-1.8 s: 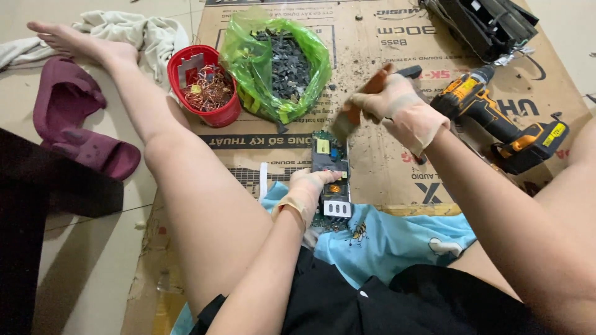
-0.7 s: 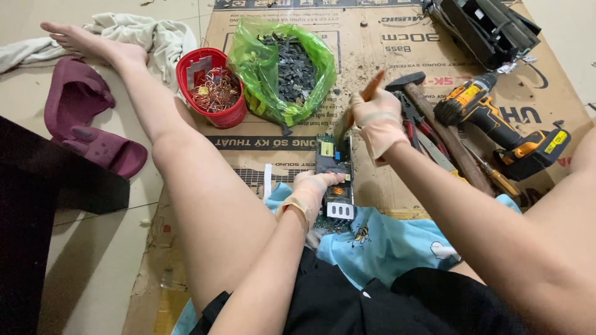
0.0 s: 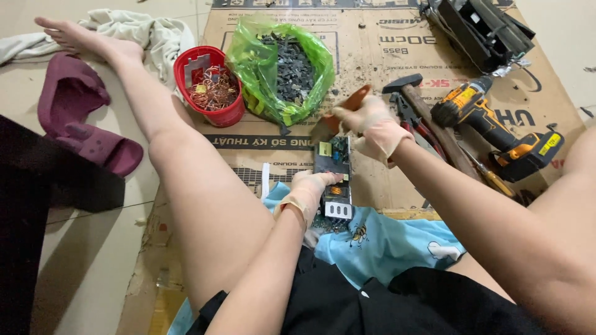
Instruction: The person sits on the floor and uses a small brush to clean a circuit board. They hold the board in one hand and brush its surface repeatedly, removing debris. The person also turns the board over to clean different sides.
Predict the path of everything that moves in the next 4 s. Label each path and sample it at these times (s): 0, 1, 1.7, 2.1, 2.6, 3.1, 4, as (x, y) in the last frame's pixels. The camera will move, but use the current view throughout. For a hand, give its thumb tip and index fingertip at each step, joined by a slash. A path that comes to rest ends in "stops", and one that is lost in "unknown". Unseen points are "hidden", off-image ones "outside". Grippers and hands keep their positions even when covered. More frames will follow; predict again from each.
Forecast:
circuit board with metal heatsink: (333, 179) (339, 156) (342, 156) (340, 173) (335, 174) (335, 179) (337, 181)
orange-handled paintbrush: (341, 112) (379, 116) (383, 125) (401, 123) (395, 146) stops
left hand: (343, 180)/(331, 174) (350, 175)/(322, 167) (355, 177)/(326, 171) (354, 178)/(326, 177) (350, 178)/(329, 180) (352, 183)/(325, 183) (341, 184)/(332, 183)
right hand: (337, 106)/(342, 107) (379, 106)/(381, 110) (386, 116)/(385, 122) (392, 129)/(393, 112) (423, 165)/(408, 164) (439, 179)/(422, 174) (389, 183)/(388, 181)

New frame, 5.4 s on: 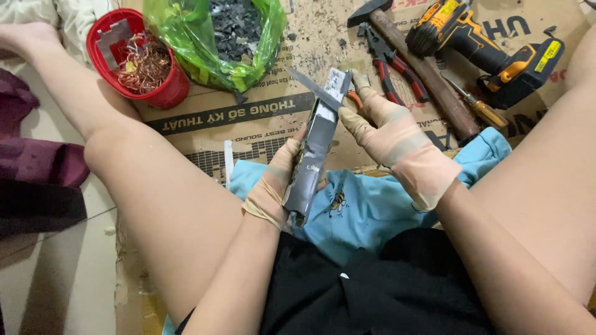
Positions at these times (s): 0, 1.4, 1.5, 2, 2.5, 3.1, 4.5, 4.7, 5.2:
circuit board with metal heatsink: (317, 149) (329, 169) (328, 169) (338, 165) (337, 150) (339, 122) (305, 91) (317, 114) (320, 115)
yellow-handled knife: (352, 114) (387, 108) (389, 111) (373, 121) (378, 133) (373, 124) (393, 123) (389, 113) (360, 110)
left hand: (306, 128)/(321, 148) (323, 142)/(332, 158) (323, 141)/(333, 159) (326, 122)/(337, 146) (272, 123)/(298, 114) (355, 161)/(330, 116) (294, 116)/(283, 103) (305, 136)/(293, 115) (311, 137)/(294, 118)
right hand: (346, 111)/(355, 73) (354, 97)/(368, 96) (352, 101)/(373, 83) (351, 96)/(354, 108) (375, 83)/(370, 98) (354, 85)/(351, 98) (370, 114)/(371, 102) (381, 115)/(382, 107) (356, 108)/(362, 116)

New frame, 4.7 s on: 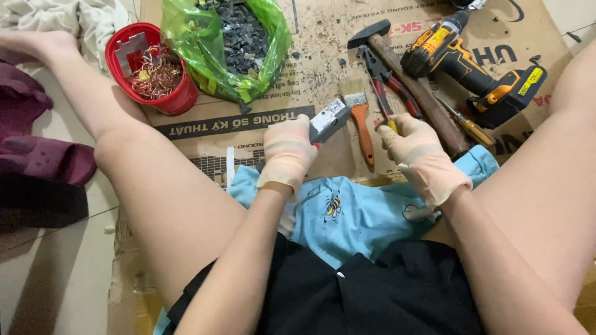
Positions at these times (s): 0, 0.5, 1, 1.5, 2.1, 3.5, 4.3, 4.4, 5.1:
yellow-handled knife: (392, 126) (364, 123) (359, 122) (364, 126) (362, 126) (365, 129) (354, 133) (355, 131) (366, 119)
right hand: (384, 127)/(385, 121) (361, 121)/(365, 129) (361, 120)/(366, 132) (366, 121)/(370, 131) (364, 129)/(368, 138) (361, 134)/(368, 145) (354, 138)/(356, 144) (357, 136)/(359, 143) (356, 127)/(357, 121)

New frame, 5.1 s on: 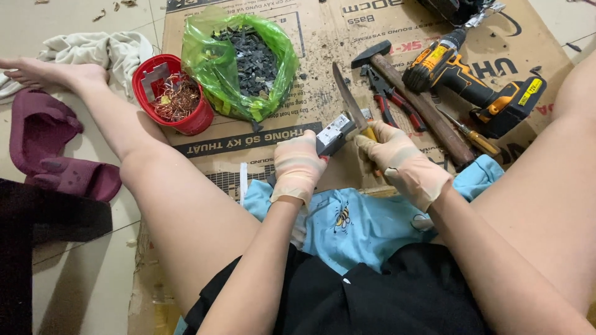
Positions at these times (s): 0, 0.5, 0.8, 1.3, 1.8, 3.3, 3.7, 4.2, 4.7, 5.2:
yellow-handled knife: (367, 131) (376, 125) (378, 131) (376, 121) (368, 128) (398, 156) stops
right hand: (358, 139)/(358, 134) (372, 118)/(367, 124) (374, 125)/(370, 123) (378, 117)/(371, 113) (362, 125)/(358, 130) (363, 132)/(367, 142) (365, 132)/(368, 139) (360, 132)/(365, 136) (364, 130)/(368, 135) (359, 133)/(362, 136)

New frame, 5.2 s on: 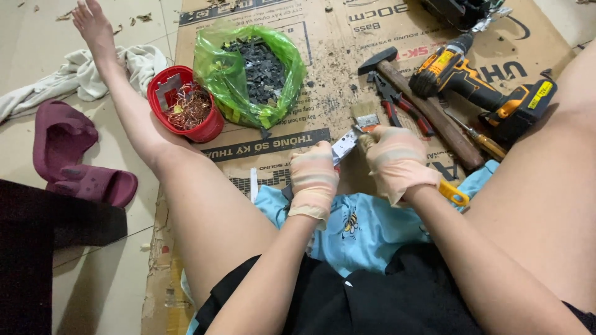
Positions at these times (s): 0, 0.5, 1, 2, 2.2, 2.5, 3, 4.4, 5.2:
yellow-handled knife: (405, 161) (402, 162) (402, 162) (408, 166) (407, 163) (409, 165) (409, 166) (412, 169) (414, 170)
right hand: (364, 138)/(368, 141) (365, 139)/(368, 142) (364, 139)/(366, 144) (369, 145)/(370, 151) (370, 146)/(369, 148) (376, 147)/(375, 147) (374, 146)/(372, 148) (372, 151)/(373, 154) (373, 152)/(374, 149)

